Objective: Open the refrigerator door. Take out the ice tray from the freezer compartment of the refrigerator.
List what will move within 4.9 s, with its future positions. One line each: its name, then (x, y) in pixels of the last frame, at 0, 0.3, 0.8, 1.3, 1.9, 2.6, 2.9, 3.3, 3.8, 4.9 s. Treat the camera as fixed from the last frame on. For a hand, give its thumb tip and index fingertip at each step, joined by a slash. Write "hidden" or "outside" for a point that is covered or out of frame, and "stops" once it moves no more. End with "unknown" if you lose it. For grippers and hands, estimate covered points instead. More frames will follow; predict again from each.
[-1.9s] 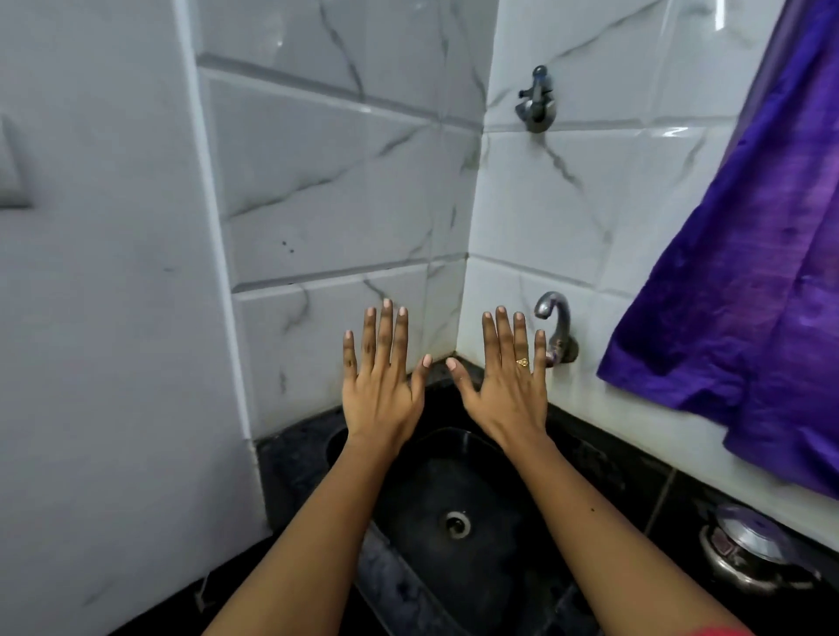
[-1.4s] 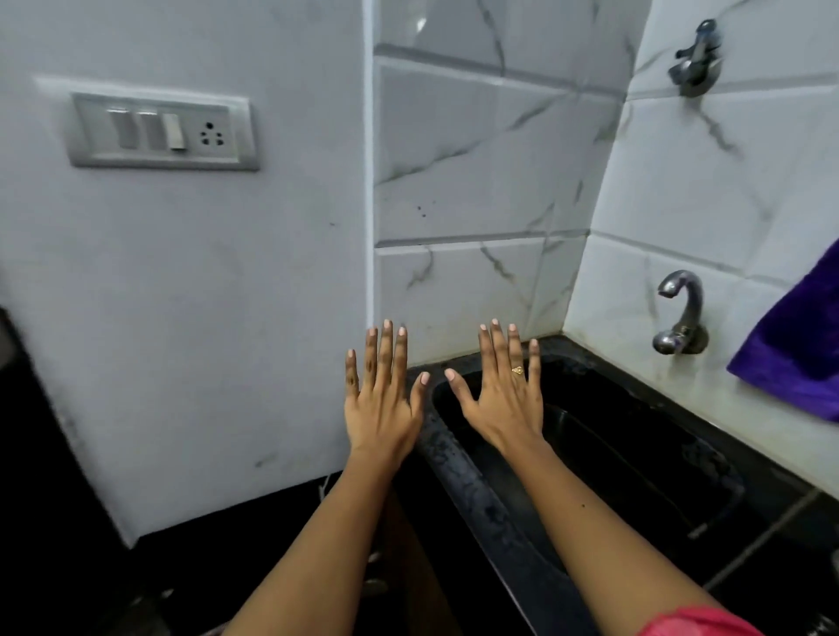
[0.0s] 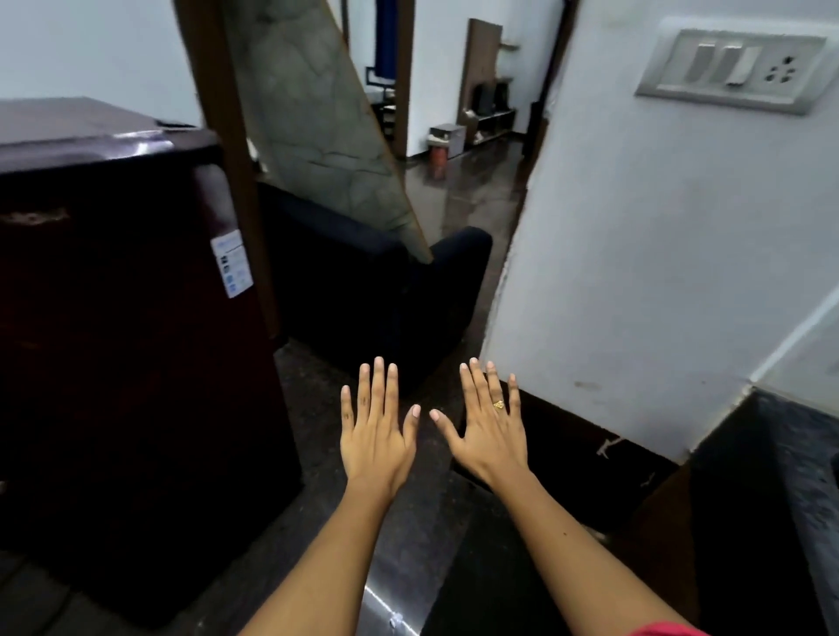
maroon refrigerator door: (131, 367) (131, 367) (131, 367) (131, 367) (131, 367) (120, 338) (119, 335) (128, 352) (162, 380) (303, 350)
left hand: (411, 401)/(383, 369) (333, 411)/(299, 386) (198, 444)/(148, 426) (8, 436)/outside outside outside outside outside outside (354, 429)/(323, 378)
right hand: (435, 406)/(469, 369) (366, 408)/(394, 368) (237, 438)/(264, 376) (61, 425)/(98, 359) outside outside outside outside (2, 439)/(54, 363) (395, 361)/(412, 324)

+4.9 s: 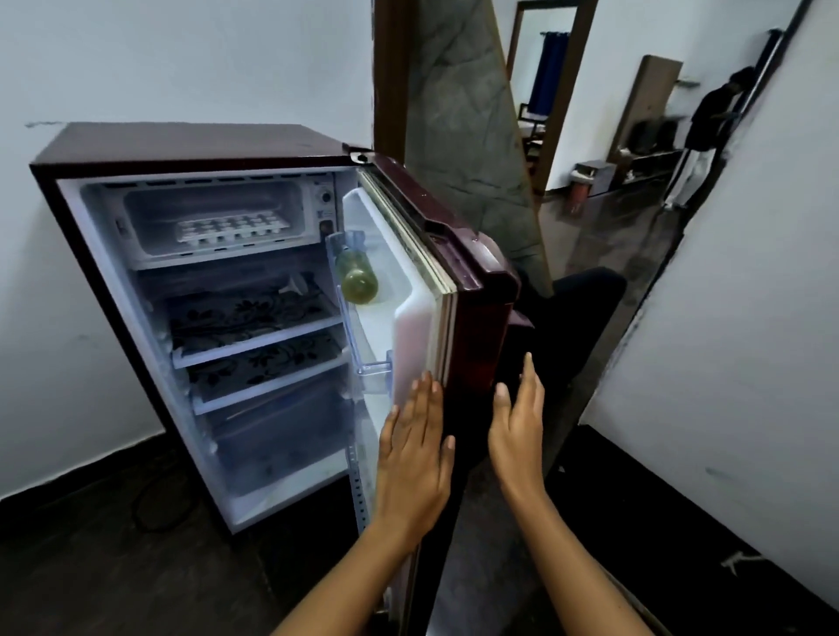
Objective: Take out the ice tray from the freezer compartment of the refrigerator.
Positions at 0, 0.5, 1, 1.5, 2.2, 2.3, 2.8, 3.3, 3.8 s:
maroon refrigerator door: (413, 354) (449, 367) (456, 365) (456, 350) stops
left hand: (448, 435)/(431, 378) (470, 390)/(460, 340) (494, 385)/(488, 337) (371, 413)/(354, 374) (234, 366)/(217, 341) (221, 353)/(205, 330) (212, 276)/(188, 251) (214, 229)/(166, 211) (202, 236)/(169, 226)
right hand: (501, 381)/(525, 349) (537, 369)/(583, 340) (548, 371)/(591, 343) (400, 426)/(411, 393) (259, 361)/(280, 339) (251, 348)/(271, 326) (237, 262)/(256, 243) (242, 230)/(266, 204) (232, 227)/(274, 214)

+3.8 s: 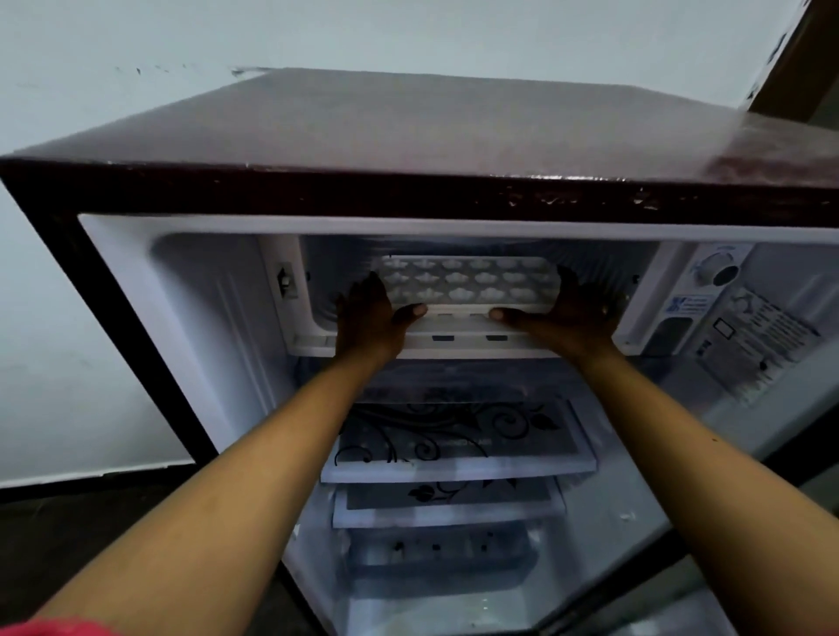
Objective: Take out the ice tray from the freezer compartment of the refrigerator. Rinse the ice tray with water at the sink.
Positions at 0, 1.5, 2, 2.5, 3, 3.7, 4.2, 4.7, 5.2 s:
white ice tray: (468, 285) outside hidden hidden hidden hidden hidden hidden hidden

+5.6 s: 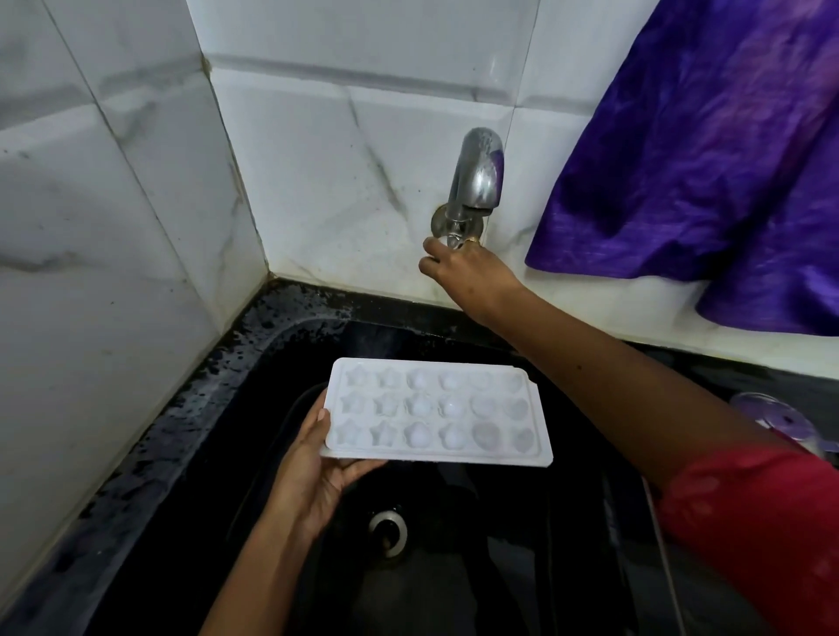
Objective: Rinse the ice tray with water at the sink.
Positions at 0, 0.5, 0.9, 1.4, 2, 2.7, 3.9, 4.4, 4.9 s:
white ice tray: (437, 412) (430, 408) (422, 407) (436, 408) (416, 408) (426, 412) (359, 419) (386, 450) (421, 450)
left hand: (337, 401)/(351, 379) (329, 399)/(342, 378) (330, 401)/(342, 382) (339, 410)/(354, 390) (321, 412)/(341, 401) (341, 428)/(350, 422) (283, 457)/(300, 449) (314, 461)/(320, 411) (326, 432)/(346, 411)
right hand: (467, 274)/(429, 250) (458, 271)/(422, 255) (427, 362)/(452, 321) (422, 406)/(429, 353) (464, 447)/(434, 426) (424, 349)/(418, 328) (444, 368)/(448, 316) unknown

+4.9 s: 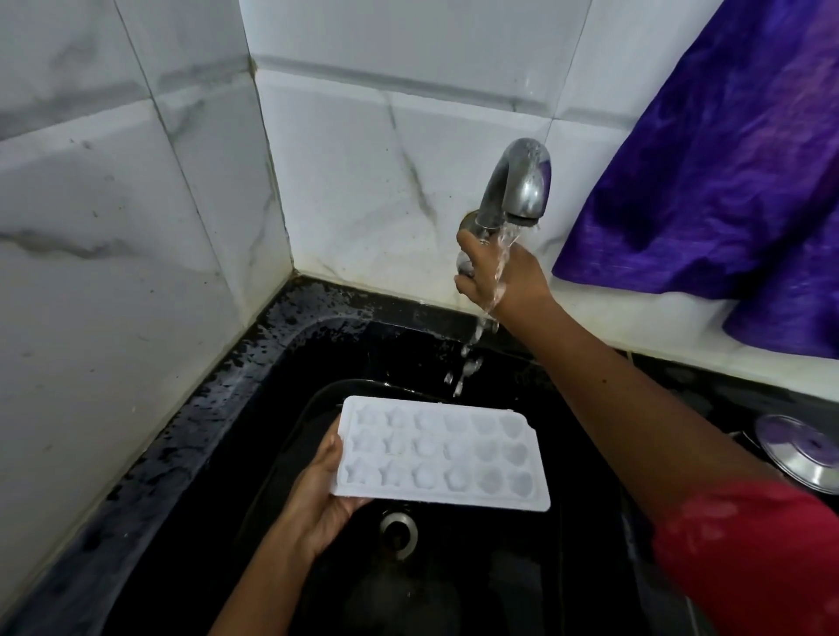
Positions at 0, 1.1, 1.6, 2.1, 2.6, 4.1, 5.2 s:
white ice tray: (440, 452) (508, 430) (532, 414) (486, 378) (397, 382) (514, 372) (395, 412)
left hand: (347, 429)/(367, 409) (419, 397)/(434, 383) (439, 385)/(450, 371) (407, 366)/(414, 349) (305, 374)/(323, 359) (424, 345)/(438, 334) (297, 389)/(318, 375)
right hand: (461, 271)/(462, 245) (460, 276)/(466, 245) (552, 344)/(555, 321) (562, 370)/(574, 350) (495, 379)/(488, 353) (619, 382)/(610, 360) (503, 352)/(504, 307)

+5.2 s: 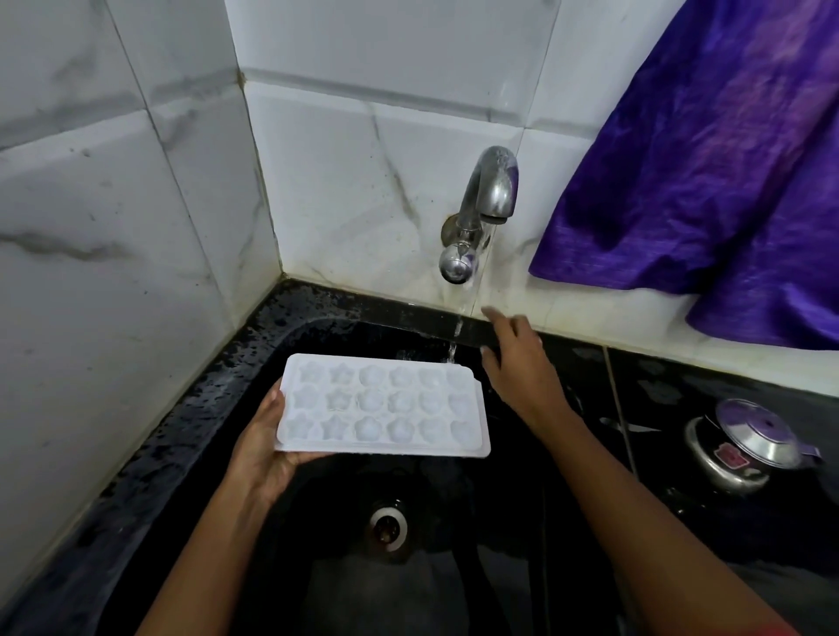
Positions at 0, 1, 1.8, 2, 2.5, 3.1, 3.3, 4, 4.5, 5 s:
white ice tray: (383, 405) (402, 414) (419, 434) (421, 435) (429, 446) (424, 438) (426, 438) (431, 436) stops
left hand: (288, 385)/(308, 371) (305, 390)/(317, 369) (311, 406)/(330, 380) (314, 408)/(331, 381) (329, 411)/(337, 383) (317, 412)/(332, 387) (322, 410)/(337, 384) stops
right hand: (484, 347)/(485, 304) (517, 337)/(490, 309) (545, 432)/(496, 397) (544, 433)/(495, 398) (542, 437)/(501, 406) (547, 434)/(505, 401) (523, 427)/(485, 397) (518, 424)/(476, 399) (508, 415)/(479, 385) (481, 422)/(440, 401)

